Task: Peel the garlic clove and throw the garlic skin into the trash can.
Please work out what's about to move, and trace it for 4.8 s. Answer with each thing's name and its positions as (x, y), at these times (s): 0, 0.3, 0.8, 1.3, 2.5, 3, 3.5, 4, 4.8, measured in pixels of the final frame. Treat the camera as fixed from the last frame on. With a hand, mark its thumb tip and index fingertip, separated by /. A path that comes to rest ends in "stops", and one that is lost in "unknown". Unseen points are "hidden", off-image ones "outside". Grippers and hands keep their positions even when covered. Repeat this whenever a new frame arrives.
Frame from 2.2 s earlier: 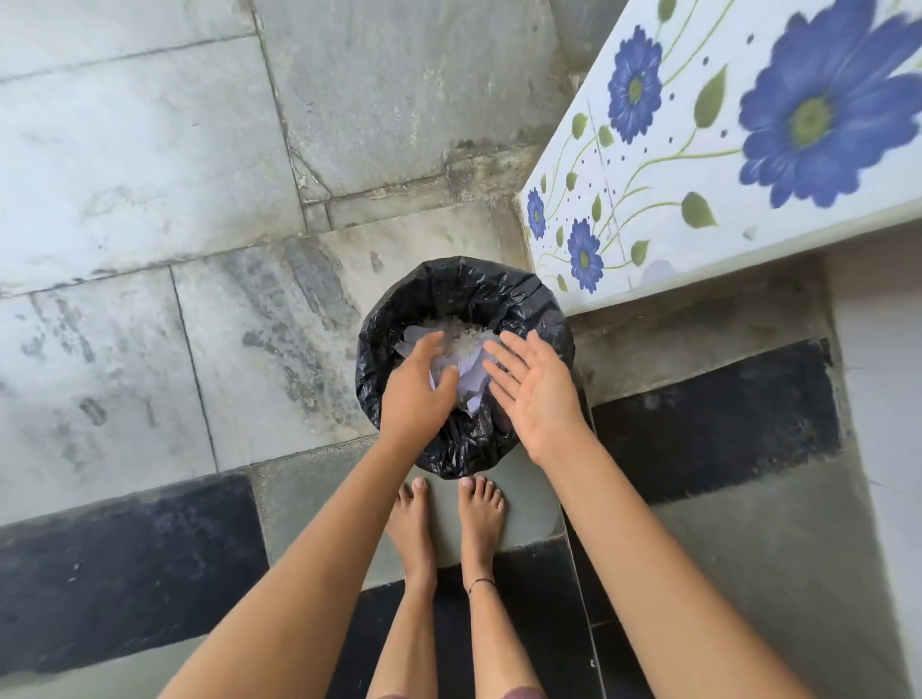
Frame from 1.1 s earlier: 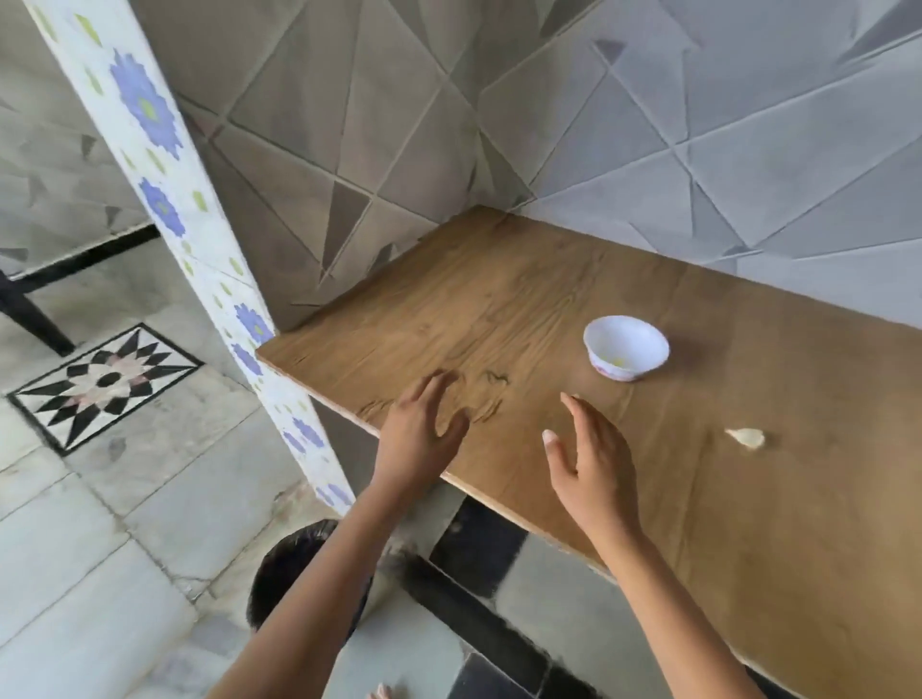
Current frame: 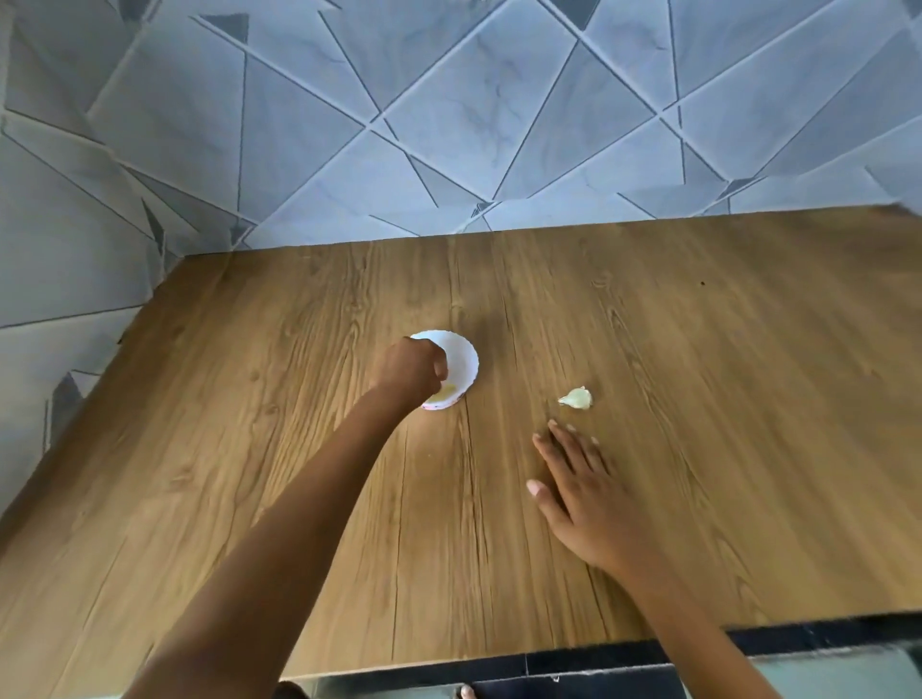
partial white garlic bulb: (576, 398) (576, 398) (584, 403) (584, 442) (603, 386) (591, 379) (585, 381) (578, 394) (578, 394)
small garlic clove: hidden hidden hidden hidden hidden hidden hidden (518, 441) (515, 507)
left hand: (429, 373)/(445, 372) (441, 363)/(457, 360) (589, 410)/(593, 395) (587, 420)/(592, 412) (595, 383)/(598, 383) (581, 378)/(587, 380) (548, 391)/(555, 372) (519, 446)/(515, 444) (507, 497)/(510, 505)
right hand: (533, 479)/(537, 425) (533, 473)/(538, 423) (630, 428)/(628, 400) (619, 409)/(611, 386) (603, 386)/(590, 377) (594, 379)/(585, 372) (583, 384)/(580, 374) (572, 455)/(570, 426) (553, 493)/(546, 449)

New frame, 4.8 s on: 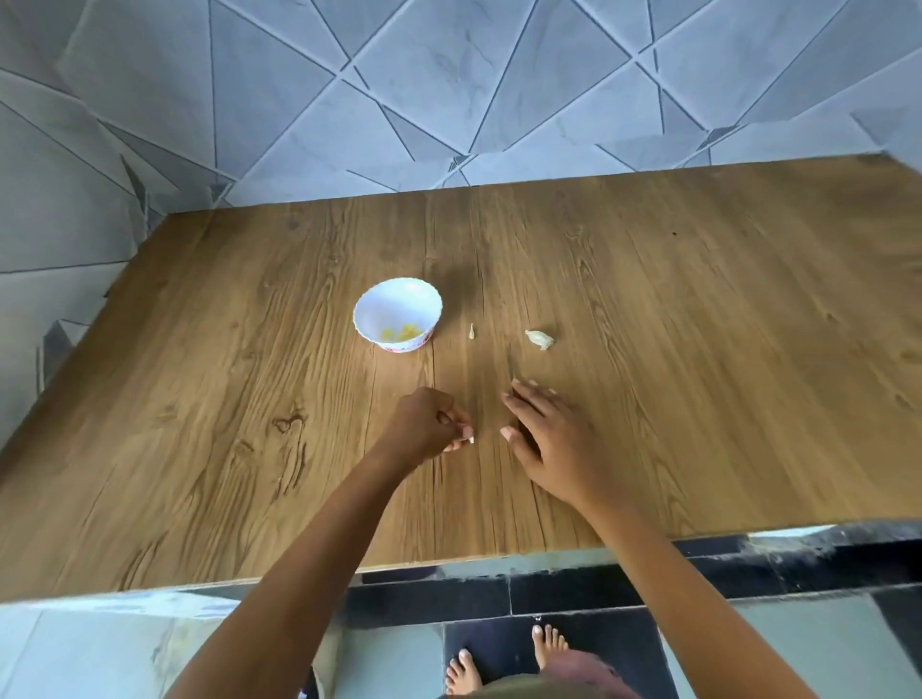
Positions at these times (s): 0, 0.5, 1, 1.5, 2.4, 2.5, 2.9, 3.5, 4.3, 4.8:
small garlic clove: (470, 438) (470, 440) (486, 406) (484, 404) (488, 410) (490, 413) (486, 412) (475, 404) (480, 402) (487, 403)
left hand: (463, 430)/(465, 436) (467, 435)/(469, 433) (472, 402)/(475, 408) (473, 404)/(479, 422) (484, 408)/(486, 413) (483, 412)/(483, 415) (479, 409)/(480, 421) (469, 412)/(467, 407) (470, 405)/(476, 405) (473, 399)/(485, 411)
right hand: (504, 424)/(502, 386) (506, 427)/(502, 398) (484, 405)/(482, 412) (508, 420)/(503, 412) (494, 416)/(488, 414) (493, 418)/(487, 420) (497, 409)/(500, 412) (486, 416)/(484, 409) (485, 409)/(483, 398) (488, 413)/(480, 409)

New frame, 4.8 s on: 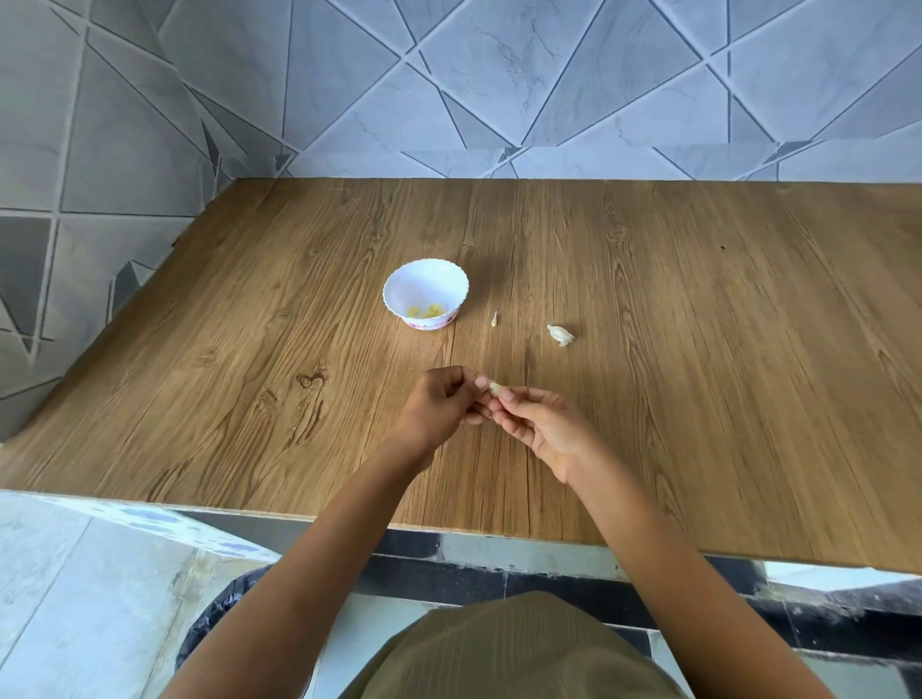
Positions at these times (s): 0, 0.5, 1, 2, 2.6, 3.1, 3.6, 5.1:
left hand: (481, 381)/(491, 394) (477, 388)/(475, 387) (485, 383)/(490, 385) (480, 384)/(485, 387) (487, 380)/(490, 382) (488, 381)/(496, 383) (468, 383)/(483, 380) (489, 387)/(494, 378)
right hand: (494, 397)/(487, 393) (501, 395)/(502, 382) (497, 394)/(494, 384) (487, 395)/(489, 384) (493, 392)/(481, 401) (498, 390)/(488, 395) (501, 387)/(507, 400) (492, 398)/(498, 384)

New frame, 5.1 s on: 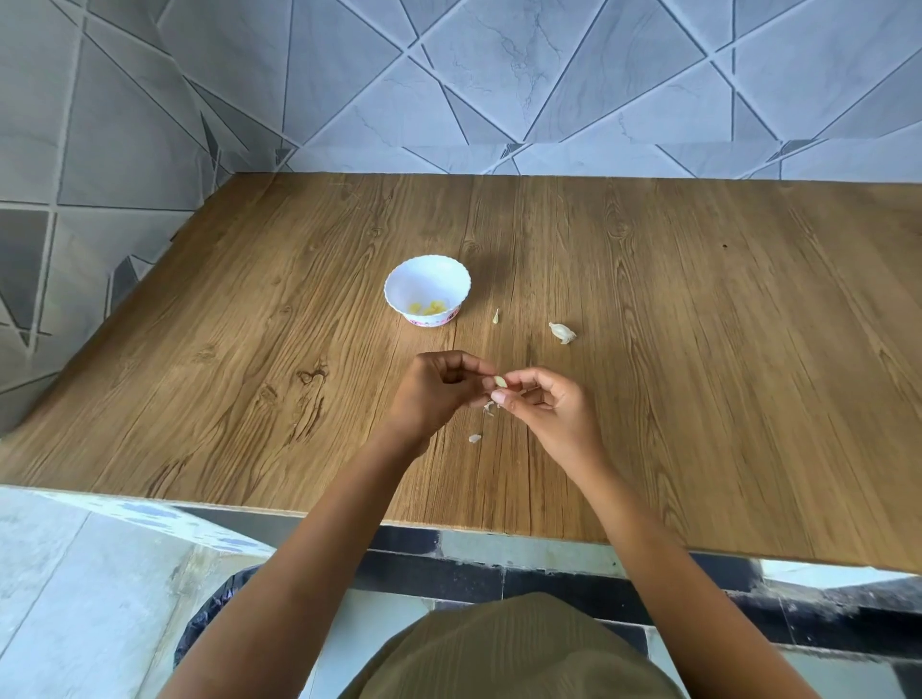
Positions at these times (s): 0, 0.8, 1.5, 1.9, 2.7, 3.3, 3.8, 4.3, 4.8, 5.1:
small garlic clove: (500, 382) (465, 383) (424, 367) (386, 359) (393, 361) stops
bits of papery garlic skin: (490, 408) (490, 408) (490, 408) (490, 408) (496, 412) (516, 411) (536, 410) (547, 405) (561, 405) (565, 407)
left hand: (491, 385)/(496, 376) (458, 386)/(469, 373) (425, 367)/(427, 362) (380, 364)/(382, 359) (471, 415)/(513, 399) (481, 434)/(491, 433) (511, 394)/(538, 392) (474, 366)/(497, 365) (475, 407)/(493, 407) (490, 419)/(496, 415)
right hand: (494, 396)/(500, 382) (520, 405)/(506, 393) (509, 408)/(510, 379) (508, 425)/(525, 383) (529, 412)/(532, 376) (541, 386)/(528, 367) (522, 379)/(528, 383) (537, 367)/(511, 363) (557, 370)/(524, 361) (560, 371)/(527, 362)

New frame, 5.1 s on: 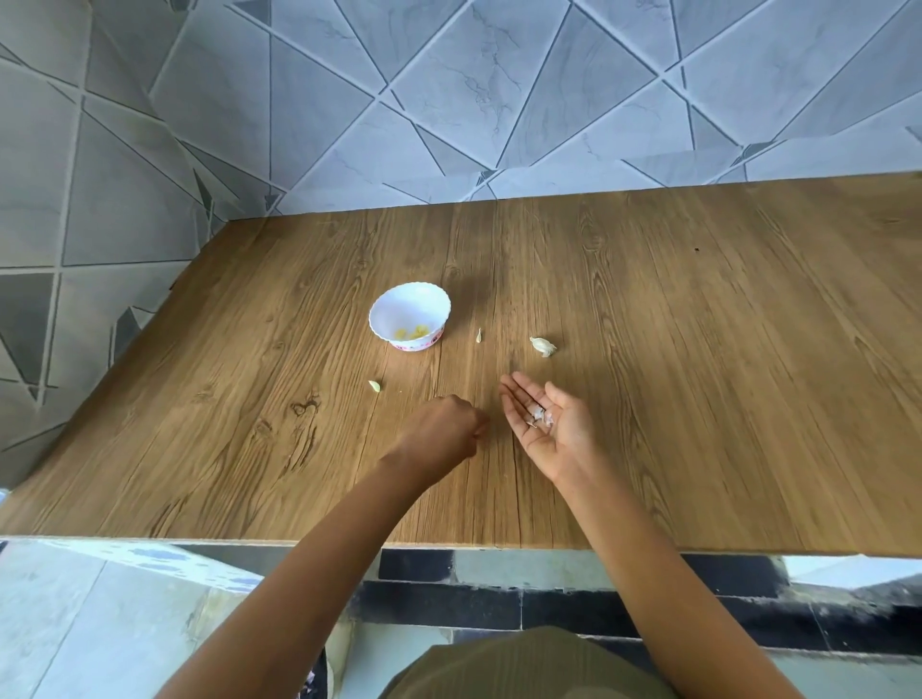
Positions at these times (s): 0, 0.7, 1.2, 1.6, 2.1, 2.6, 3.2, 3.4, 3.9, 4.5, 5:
bits of papery garlic skin: (540, 417) (526, 421) (557, 419) (559, 425) (538, 427) (522, 426) (349, 464) (265, 553) (151, 674) hidden hidden
left hand: (475, 434)/(482, 430) (516, 405)/(518, 400) (501, 454)/(507, 456) (498, 426)/(494, 429) (523, 407)/(523, 398) (481, 395)/(499, 384) (248, 514)/(246, 497) (167, 640)/(162, 618) outside outside (255, 682)/(258, 673)
right hand: (539, 382)/(506, 376) (526, 389)/(509, 387) (559, 384)/(526, 376) (561, 391)/(527, 383) (538, 393)/(511, 390) (524, 391)/(490, 385) (329, 438)/(294, 454) (239, 531)/(200, 560) (141, 651)/(108, 682) (247, 635)/(261, 667) (250, 642)/(251, 678)

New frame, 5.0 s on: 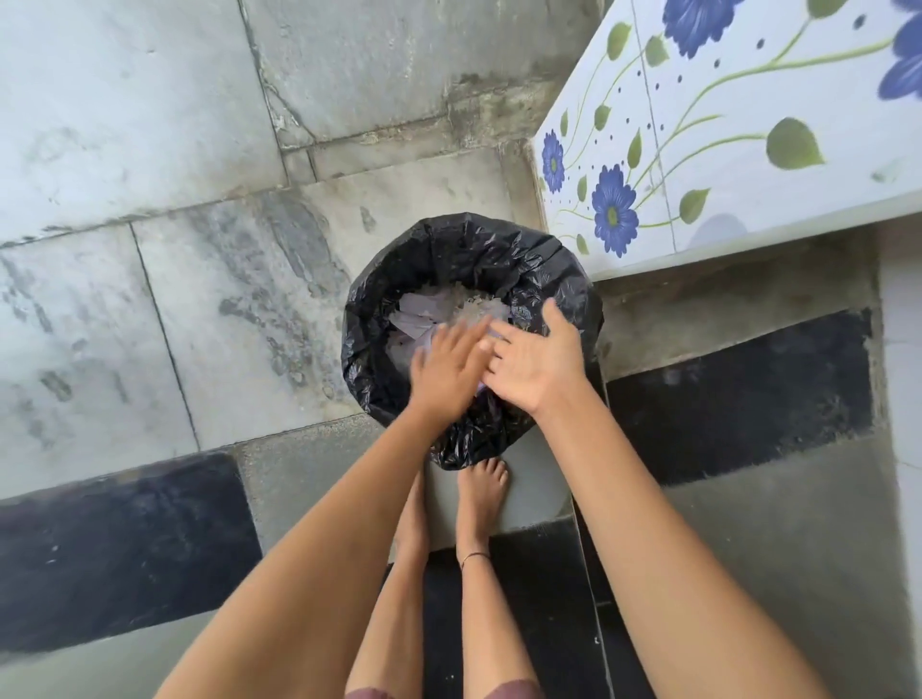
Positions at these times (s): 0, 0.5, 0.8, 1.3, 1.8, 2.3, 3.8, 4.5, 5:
left hand: (482, 342)/(485, 322) (448, 359)/(449, 340) (440, 370)/(432, 339) unknown
right hand: (538, 301)/(477, 318) (543, 328)/(510, 329) (527, 383)/(531, 356) unknown

